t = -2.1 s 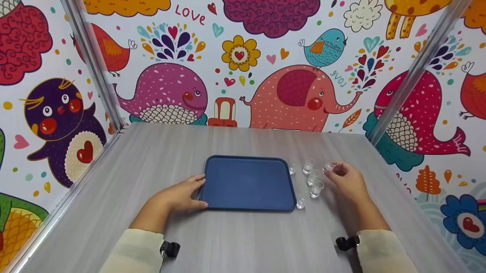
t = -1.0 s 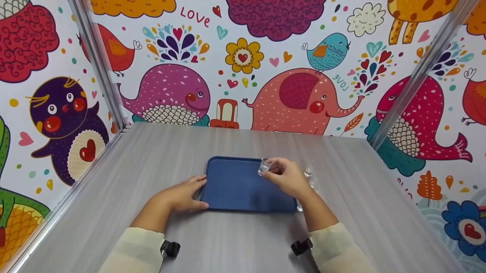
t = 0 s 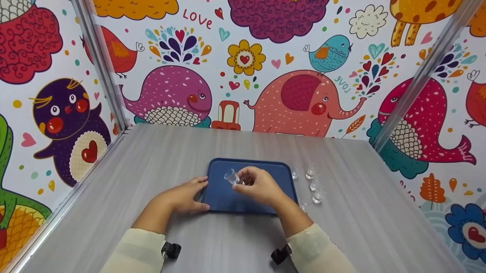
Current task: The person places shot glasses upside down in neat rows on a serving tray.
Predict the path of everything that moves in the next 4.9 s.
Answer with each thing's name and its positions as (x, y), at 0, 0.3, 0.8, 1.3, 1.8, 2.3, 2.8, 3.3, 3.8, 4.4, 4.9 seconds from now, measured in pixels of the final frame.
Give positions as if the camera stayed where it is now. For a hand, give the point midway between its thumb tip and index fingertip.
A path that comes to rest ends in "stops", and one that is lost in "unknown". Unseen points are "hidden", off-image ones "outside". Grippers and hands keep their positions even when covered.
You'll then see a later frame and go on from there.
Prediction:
clear shot glass: (232, 178) (230, 187) (229, 199) stops
clear shot glass: (317, 196) (317, 196) (317, 196) (317, 196) (317, 196) (317, 196) (317, 196) (317, 196) (320, 194) (322, 193) (328, 177)
right hand: (234, 187) (229, 190) (227, 200) (228, 195) (267, 178) (295, 179) (318, 182) (317, 192) (316, 202) (317, 200) (321, 183)

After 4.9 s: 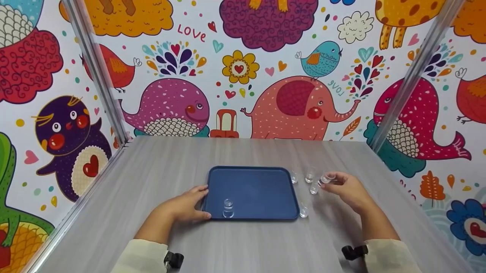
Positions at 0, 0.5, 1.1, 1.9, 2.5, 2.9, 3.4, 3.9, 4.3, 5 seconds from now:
clear shot glass: (326, 180) (305, 180) (270, 182) (249, 187) (246, 198) (242, 207) stops
right hand: (320, 186) (300, 188) (267, 191) (250, 193) (244, 197) (240, 207) (238, 205) (267, 181) (289, 173) (312, 171)

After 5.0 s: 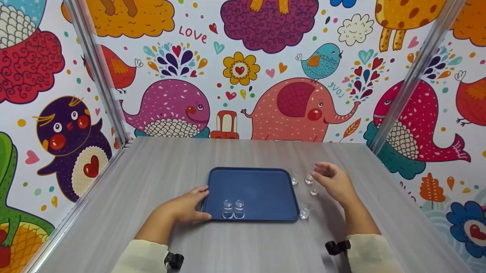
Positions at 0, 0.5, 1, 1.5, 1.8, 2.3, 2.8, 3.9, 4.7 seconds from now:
clear shot glass: (314, 190) (314, 190) (314, 187) (314, 188) (316, 184) (317, 175) (298, 177) (266, 186) (257, 190)
right hand: (312, 172) (314, 179) (312, 193) (313, 194) (314, 189) (314, 179) (293, 182) (268, 189) (253, 190)

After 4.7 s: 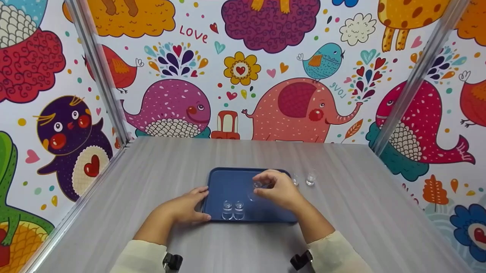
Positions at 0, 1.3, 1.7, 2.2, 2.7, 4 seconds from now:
clear shot glass: (257, 191) (252, 210) stops
right hand: (253, 190) (274, 183) (297, 170) (309, 165) (316, 169) (308, 183)

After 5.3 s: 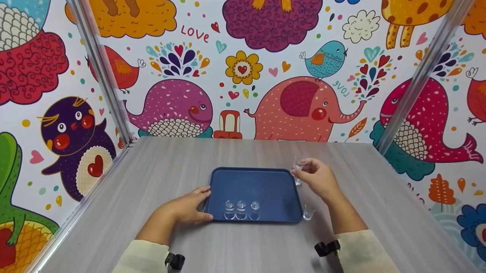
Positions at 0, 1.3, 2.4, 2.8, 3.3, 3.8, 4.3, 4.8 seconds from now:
clear shot glass: (298, 168) (274, 186) (267, 210) stops
clear shot glass: (308, 212) (308, 212) (308, 212) (308, 212) (308, 212) (309, 211) (309, 211) (309, 202)
right hand: (294, 173) (272, 186) (264, 211) (272, 202) (296, 202) (304, 216) (307, 221) (307, 212)

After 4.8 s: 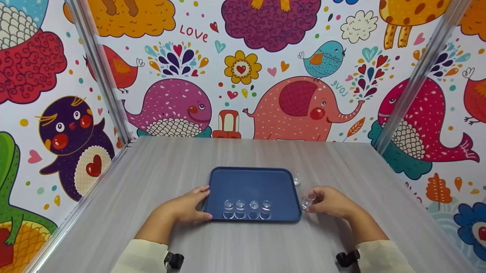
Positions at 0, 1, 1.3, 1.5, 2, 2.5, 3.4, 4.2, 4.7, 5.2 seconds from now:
clear shot glass: (308, 201) (296, 190) (291, 194) (287, 197) (279, 208) stops
right hand: (306, 211) (298, 198) (293, 196) (289, 198) (279, 208) (279, 206) (298, 175) (297, 185) (295, 187) (299, 190)

